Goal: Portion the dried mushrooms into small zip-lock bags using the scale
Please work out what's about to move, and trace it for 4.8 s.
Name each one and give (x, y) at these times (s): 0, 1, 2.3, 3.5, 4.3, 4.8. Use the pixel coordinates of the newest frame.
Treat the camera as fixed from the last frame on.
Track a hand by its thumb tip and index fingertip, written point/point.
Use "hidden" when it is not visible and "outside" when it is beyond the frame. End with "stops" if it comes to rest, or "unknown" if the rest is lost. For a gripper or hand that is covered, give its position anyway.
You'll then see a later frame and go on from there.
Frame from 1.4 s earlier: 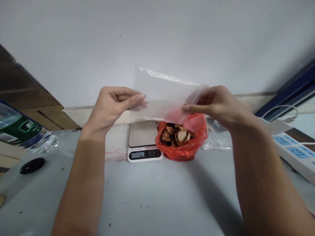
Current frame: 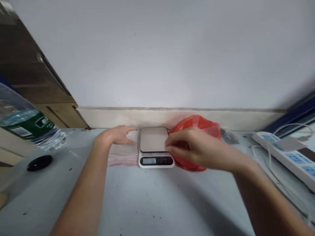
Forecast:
clear zip-lock bag: (124, 149) (116, 146) stops
clear zip-lock bag: (231, 139) (233, 145) (190, 126) (176, 135) (178, 130) (192, 117)
red plastic bag of dried mushrooms: (195, 139) hidden (195, 147) stops
right hand: (165, 150)/(167, 158) (229, 138)/(233, 135) (205, 129)/(206, 130) (180, 131)/(187, 132) (195, 126)/(199, 122) (184, 130)/(181, 102)

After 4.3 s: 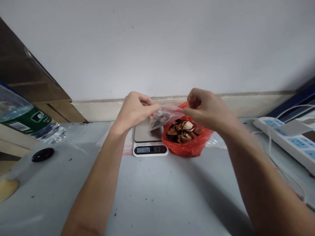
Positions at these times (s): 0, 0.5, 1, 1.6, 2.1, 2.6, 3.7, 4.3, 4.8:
clear zip-lock bag: (163, 117) (177, 102) (183, 98) (198, 90) (195, 99) (145, 96) (119, 140) (116, 137) (116, 137)
clear zip-lock bag: (216, 142) (216, 142) (216, 142) (216, 142) (216, 142) (216, 142) (216, 142) (216, 142) (227, 138)
red plastic bag of dried mushrooms: (187, 134) (187, 134) (187, 134) (187, 134) (187, 134) (187, 134) (187, 134) (189, 129) (193, 128)
left hand: (156, 111)/(157, 116) (160, 89)/(162, 84) (176, 92)/(167, 86) (180, 77)/(180, 76) (171, 87)/(168, 86) (136, 96)/(133, 97) (129, 136)/(130, 124) (177, 152)/(178, 142) (191, 144)/(185, 144)
right hand: (186, 113)/(189, 109) (172, 117)/(171, 88) (212, 114)/(216, 119) (204, 107)/(204, 113) (201, 96)/(207, 96) (161, 109)/(168, 110) (119, 154)/(116, 157) (189, 128)/(187, 132) (211, 132)/(210, 125)

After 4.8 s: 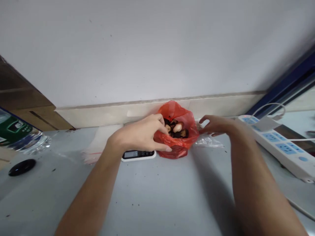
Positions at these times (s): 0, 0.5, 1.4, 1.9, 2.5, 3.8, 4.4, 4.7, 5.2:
clear zip-lock bag: (209, 138) (194, 133) (151, 119) (150, 126) (145, 122) (181, 107) (194, 93) (179, 101) (144, 108)
left hand: (172, 146)/(168, 146) (166, 106)/(167, 97) (139, 103)/(133, 93) (158, 124)/(156, 134) (142, 119)/(142, 126) (178, 93)/(178, 95) (175, 110)/(175, 111) (167, 99)/(161, 87) (127, 106)/(123, 106)

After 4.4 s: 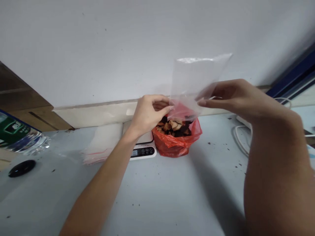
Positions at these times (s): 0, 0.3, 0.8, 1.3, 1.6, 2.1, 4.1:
clear zip-lock bag: (194, 88) (178, 98) (140, 106) (93, 144) (98, 145) (107, 146) (104, 130)
left hand: (174, 108)/(174, 108) (166, 97)/(160, 84) (124, 104)/(120, 105) (90, 129)/(85, 130) (101, 138)/(105, 131) (115, 144)/(116, 124) (138, 149)/(145, 135)
right hand: (195, 104)/(197, 104) (189, 109)/(189, 109) (154, 108)/(163, 113) (103, 147)/(103, 153) (100, 160)/(104, 160) unknown

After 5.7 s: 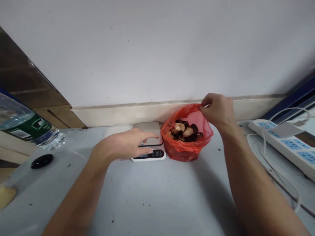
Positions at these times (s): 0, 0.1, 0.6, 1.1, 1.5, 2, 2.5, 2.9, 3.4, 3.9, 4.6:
handful of dried mushrooms: hidden hidden hidden hidden (186, 125) (185, 130) (195, 123) (195, 113) (146, 125) (148, 133) (149, 133)
left hand: (153, 150)/(156, 138) (152, 151)/(156, 138) (152, 153)/(156, 139) (151, 152)/(156, 138) (151, 152)/(158, 139) (151, 153)/(157, 139) (150, 151)/(154, 136) (147, 148)/(150, 133) (130, 136)/(133, 125) (131, 138)/(135, 126) (114, 151)/(122, 143)
right hand: (198, 108)/(194, 108) (196, 108)/(195, 108) (183, 137)/(183, 132) unknown

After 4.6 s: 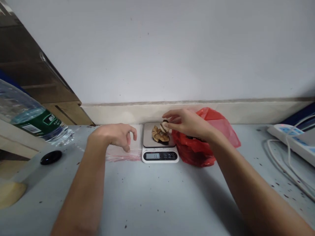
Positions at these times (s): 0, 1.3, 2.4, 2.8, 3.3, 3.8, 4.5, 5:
clear zip-lock bag: (125, 147) (125, 147) (126, 143) (140, 124) (153, 122) (138, 122) (140, 133) (145, 134)
handful of dried mushrooms: (161, 133) (161, 130) (161, 130) (161, 130) (161, 130) (159, 133) (160, 133) (168, 131)
left hand: (126, 150)/(133, 142) (124, 137)/(132, 135) (132, 134)/(138, 135) (146, 120)/(144, 104) (162, 125)/(162, 96) (148, 135)/(145, 107) (149, 148)/(145, 119) (156, 149)/(152, 121)
right hand: (165, 124)/(160, 119) (195, 119)/(196, 121) (199, 120)/(200, 123) (152, 126)/(149, 130) (164, 122)/(160, 121) (154, 129)/(156, 123) (163, 138)/(157, 141) (162, 140)/(148, 135)

